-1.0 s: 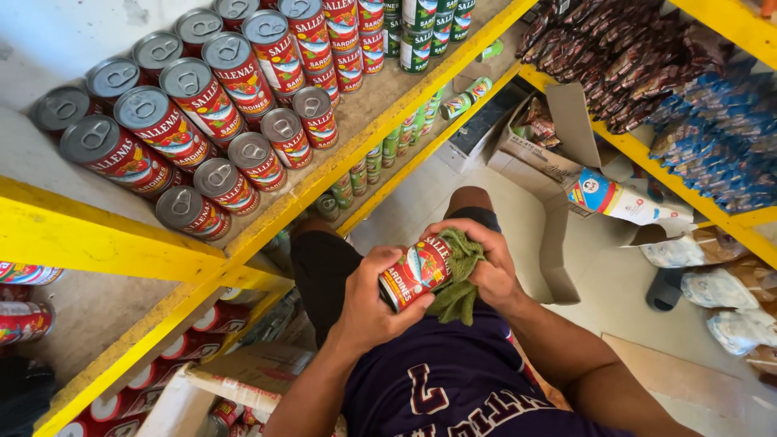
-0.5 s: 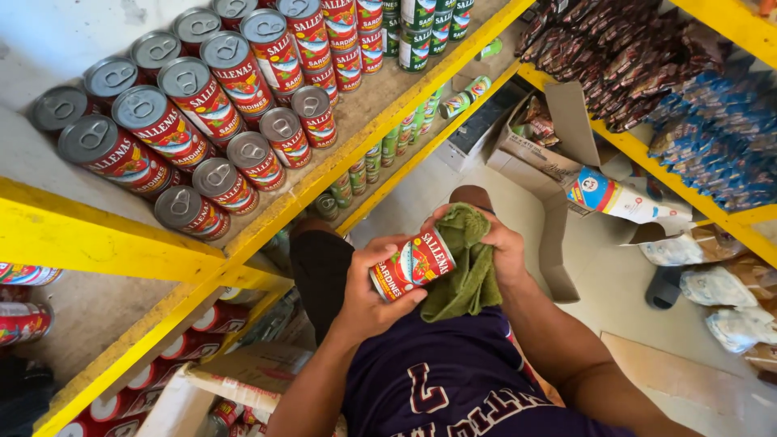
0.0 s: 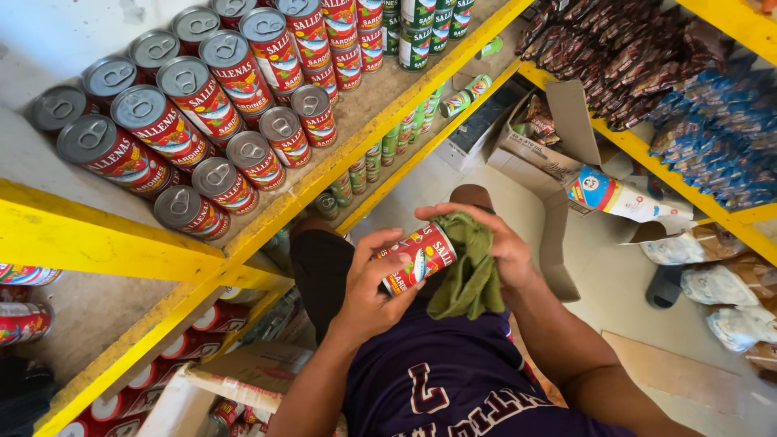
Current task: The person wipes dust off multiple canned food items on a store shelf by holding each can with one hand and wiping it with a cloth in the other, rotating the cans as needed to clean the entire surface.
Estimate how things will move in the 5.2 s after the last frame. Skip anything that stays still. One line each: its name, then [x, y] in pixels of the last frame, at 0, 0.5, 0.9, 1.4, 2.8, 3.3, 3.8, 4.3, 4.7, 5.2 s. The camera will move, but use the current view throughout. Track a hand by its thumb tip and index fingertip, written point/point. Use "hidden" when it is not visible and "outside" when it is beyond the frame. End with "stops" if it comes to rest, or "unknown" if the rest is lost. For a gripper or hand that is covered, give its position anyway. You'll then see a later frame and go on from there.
red sardine can: [416, 259] [419, 262] [412, 274] hidden hidden [390, 280] [399, 267] [389, 278] [399, 250] [404, 264]
olive green cloth: [467, 269] [454, 272] [451, 277] [411, 260] [390, 266] [405, 262] [443, 241] [398, 261] [452, 234] [426, 244]
left hand: [424, 282]/[404, 257] [414, 285]/[419, 267] [415, 286]/[410, 250] [401, 251]/[400, 228] [372, 247]/[397, 233] [368, 249]/[392, 236] [376, 250]/[400, 239] [375, 254]/[391, 244] [373, 241]/[406, 248] [397, 241]/[424, 252]
right hand: [485, 240]/[435, 208] [458, 252]/[434, 222] [453, 261]/[430, 233] [415, 271]/[421, 225] [408, 297]/[399, 256] [416, 267]/[414, 230] [460, 207]/[440, 202] [399, 302]/[403, 251] [473, 203]/[453, 202] [424, 292]/[413, 230]

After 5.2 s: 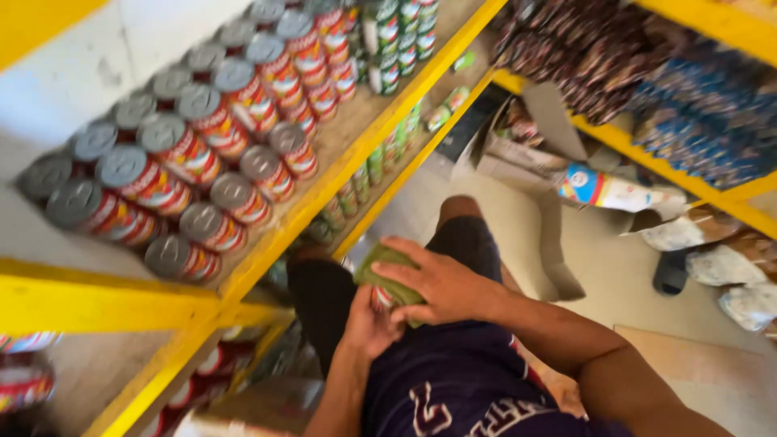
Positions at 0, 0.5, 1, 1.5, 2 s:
red sardine can: [382, 297] [390, 303] [399, 300] [405, 293] [387, 290]
olive green cloth: [391, 277] [419, 307] [417, 291] [427, 283] [418, 298]
left hand: [373, 276]/[399, 282] [409, 309]/[372, 287] [383, 297]/[394, 289] [394, 305]/[390, 284] [391, 303]/[365, 276]
right hand: [397, 322]/[377, 265] [406, 275]/[391, 274] [415, 300]/[409, 262] [429, 276]/[420, 254] [416, 266]/[401, 261]

